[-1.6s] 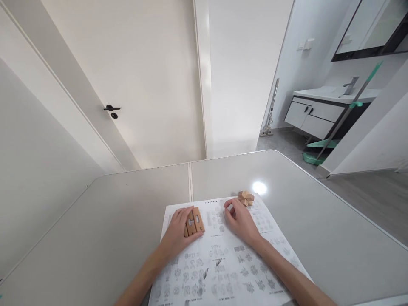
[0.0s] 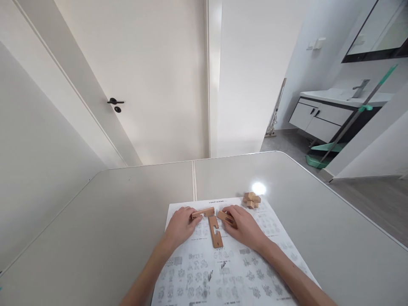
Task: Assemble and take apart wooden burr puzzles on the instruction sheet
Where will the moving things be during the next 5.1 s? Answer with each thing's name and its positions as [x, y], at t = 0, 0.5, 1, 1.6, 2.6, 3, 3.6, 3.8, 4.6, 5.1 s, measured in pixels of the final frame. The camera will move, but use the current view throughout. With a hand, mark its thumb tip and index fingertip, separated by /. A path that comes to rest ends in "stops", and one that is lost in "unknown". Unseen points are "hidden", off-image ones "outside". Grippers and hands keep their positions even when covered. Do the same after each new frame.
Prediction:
flat brown notched wooden slat: [203, 212] [215, 203] [219, 208] [220, 211] stops
flat brown slotted wooden slat: [225, 218] [232, 204] [231, 204] [231, 204] [229, 204] [229, 204] [227, 206] stops
left hand: [202, 217]/[195, 224] [212, 206]/[217, 213] [216, 212]/[218, 221] [218, 214]/[220, 221] [219, 215]/[220, 224] [218, 215]/[220, 224] [218, 215]/[220, 225] [218, 214]/[220, 225] [217, 215]/[217, 226] [216, 215]/[216, 227]
right hand: [228, 222]/[223, 217] [231, 205]/[226, 204] [228, 211]/[223, 200] [231, 212]/[224, 197] [229, 213]/[225, 197] [230, 213]/[225, 196] [229, 215]/[223, 197] [228, 216]/[222, 198] [223, 218]/[221, 199] [223, 219]/[221, 199]

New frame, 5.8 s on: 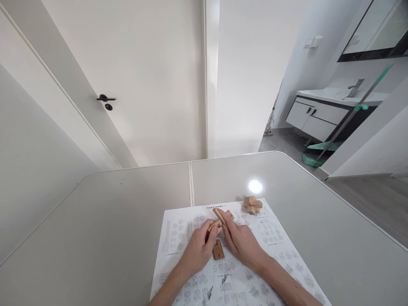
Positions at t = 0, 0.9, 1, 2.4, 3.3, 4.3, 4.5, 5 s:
flat brown notched wooden slat: [219, 223] [220, 223] [219, 223] [208, 215] [202, 213] [211, 217] [213, 218] [214, 223]
flat brown slotted wooden slat: [221, 218] [222, 217] [222, 217] [209, 213] [202, 208] [211, 214] [213, 214] [212, 217]
flat brown notched wooden slat: [218, 248] [218, 248] [218, 248] [218, 248] [219, 219] [231, 205] [227, 209] [221, 214]
left hand: [219, 226]/[221, 236] [220, 227]/[216, 240] [221, 228]/[216, 240] [208, 216]/[214, 221] [201, 212]/[207, 215] [210, 219]/[215, 224] [212, 221]/[217, 226] [214, 222]/[216, 230]
right hand: [225, 228]/[217, 210] [226, 227]/[217, 209] [226, 227]/[218, 208] [226, 227]/[226, 205] [228, 226]/[220, 214] [238, 207]/[233, 210] [236, 212]/[228, 206] [231, 216]/[224, 213]

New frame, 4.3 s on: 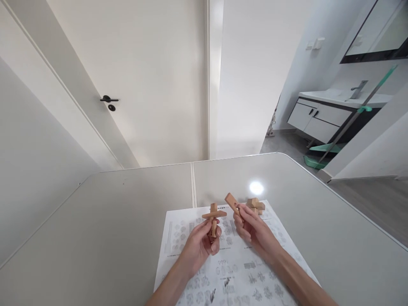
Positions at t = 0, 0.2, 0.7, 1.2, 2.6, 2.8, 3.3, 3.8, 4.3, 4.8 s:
flat brown notched wooden slat: [214, 218] [216, 219] [217, 224] [221, 225] [221, 217] [221, 218] [230, 207] [237, 202] [238, 200] [238, 199]
flat brown slotted wooden slat: [214, 215] [216, 215] [215, 218] [220, 221] [220, 217] [221, 218] [230, 208] [236, 202] [237, 199] [238, 198]
flat brown notched wooden slat: [235, 207] [231, 210] [225, 216] [221, 219] [220, 217] [221, 216] [230, 206] [236, 201] [237, 199] [238, 198]
left hand: [213, 220]/[218, 225] [215, 222]/[220, 227] [217, 223]/[219, 231] [220, 226]/[225, 233] [214, 221]/[214, 228] [213, 219]/[212, 230] [214, 219]/[224, 223] stops
right hand: [241, 209]/[236, 211] [239, 214]/[231, 207] [235, 218]/[227, 214] [230, 220]/[227, 218] [229, 222]/[225, 229] [228, 223]/[227, 233] [235, 212]/[231, 223] [237, 207]/[232, 214] [245, 202]/[248, 220] [255, 200]/[259, 216]

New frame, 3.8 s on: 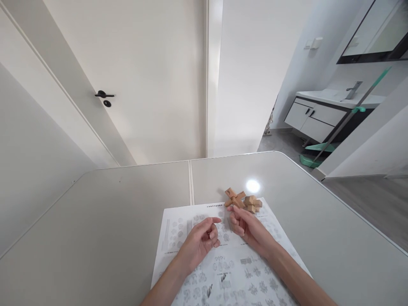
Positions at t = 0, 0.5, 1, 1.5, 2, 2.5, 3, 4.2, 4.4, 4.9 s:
pale notched wooden block: [253, 205] [253, 205] [253, 205] [258, 197] [259, 193] [229, 217] [218, 223] [223, 225] [222, 223] [224, 229]
pale notched wooden block: [253, 205] [253, 205] [253, 205] [258, 197] [259, 193] [229, 217] [218, 223] [224, 225] [223, 223] [225, 229]
pale notched wooden block: [254, 205] [254, 205] [254, 205] [258, 197] [260, 193] [230, 217] [219, 223] [225, 226] [224, 224] [226, 230]
left hand: [212, 218]/[221, 223] [212, 219]/[220, 223] [213, 218]/[220, 223] [212, 218]/[219, 223] [213, 219]/[219, 223] [222, 229]/[220, 214] [226, 238]/[220, 215] [230, 240]/[220, 216] [228, 237]/[216, 213] [229, 245]/[221, 217]
right hand: [235, 205]/[230, 211] [242, 200]/[246, 217] [252, 198]/[256, 214] [253, 198]/[255, 206] [255, 197]/[247, 205] [225, 227]/[227, 236] [224, 235]/[226, 237] [229, 221]/[229, 223] [228, 219]/[229, 226] [226, 241]/[228, 249]

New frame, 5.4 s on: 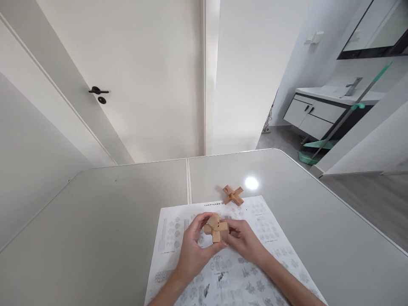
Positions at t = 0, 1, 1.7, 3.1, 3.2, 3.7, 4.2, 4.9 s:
pale notched wooden block: [215, 228] [213, 227] [215, 231] [212, 225] [212, 225] [212, 228] [211, 227] [207, 231]
left hand: [227, 243]/[215, 217] [217, 240]/[214, 211] [223, 252]/[213, 225] [220, 232]/[219, 222] [221, 232]/[219, 222] [221, 241]/[212, 210] [221, 240]/[218, 218] [218, 236]/[217, 219]
right hand: [219, 233]/[221, 241] [222, 233]/[218, 250] [217, 237]/[222, 254] [217, 232]/[223, 238] [217, 232]/[221, 237] [216, 233]/[213, 237] [218, 232]/[219, 234] [214, 248]/[213, 216]

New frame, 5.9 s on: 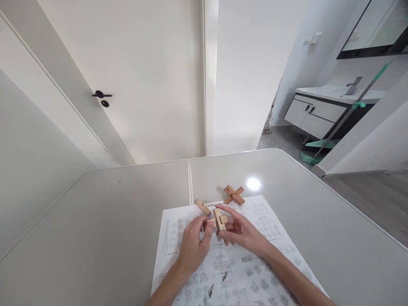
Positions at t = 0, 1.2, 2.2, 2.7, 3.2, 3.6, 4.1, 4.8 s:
pale notched wooden block: [219, 221] [214, 217] [213, 219] [213, 218] [212, 215] [194, 204] [195, 213] [199, 222]
pale notched wooden block: [223, 220] [221, 215] [221, 217] [220, 216] [222, 215] [224, 207] [223, 212] [218, 214]
left hand: [211, 221]/[212, 232] [215, 224]/[212, 235] [215, 225]/[211, 236] [216, 224]/[214, 235] [216, 221]/[211, 233] [195, 209]/[192, 218] [196, 216]/[193, 218] [208, 226]/[209, 213]
right hand: [221, 232]/[215, 206] [225, 219]/[228, 226] [221, 222]/[226, 232] [223, 223]/[218, 220] [222, 222]/[219, 219] [226, 211]/[225, 211] [224, 215]/[226, 215] [222, 220]/[222, 218]

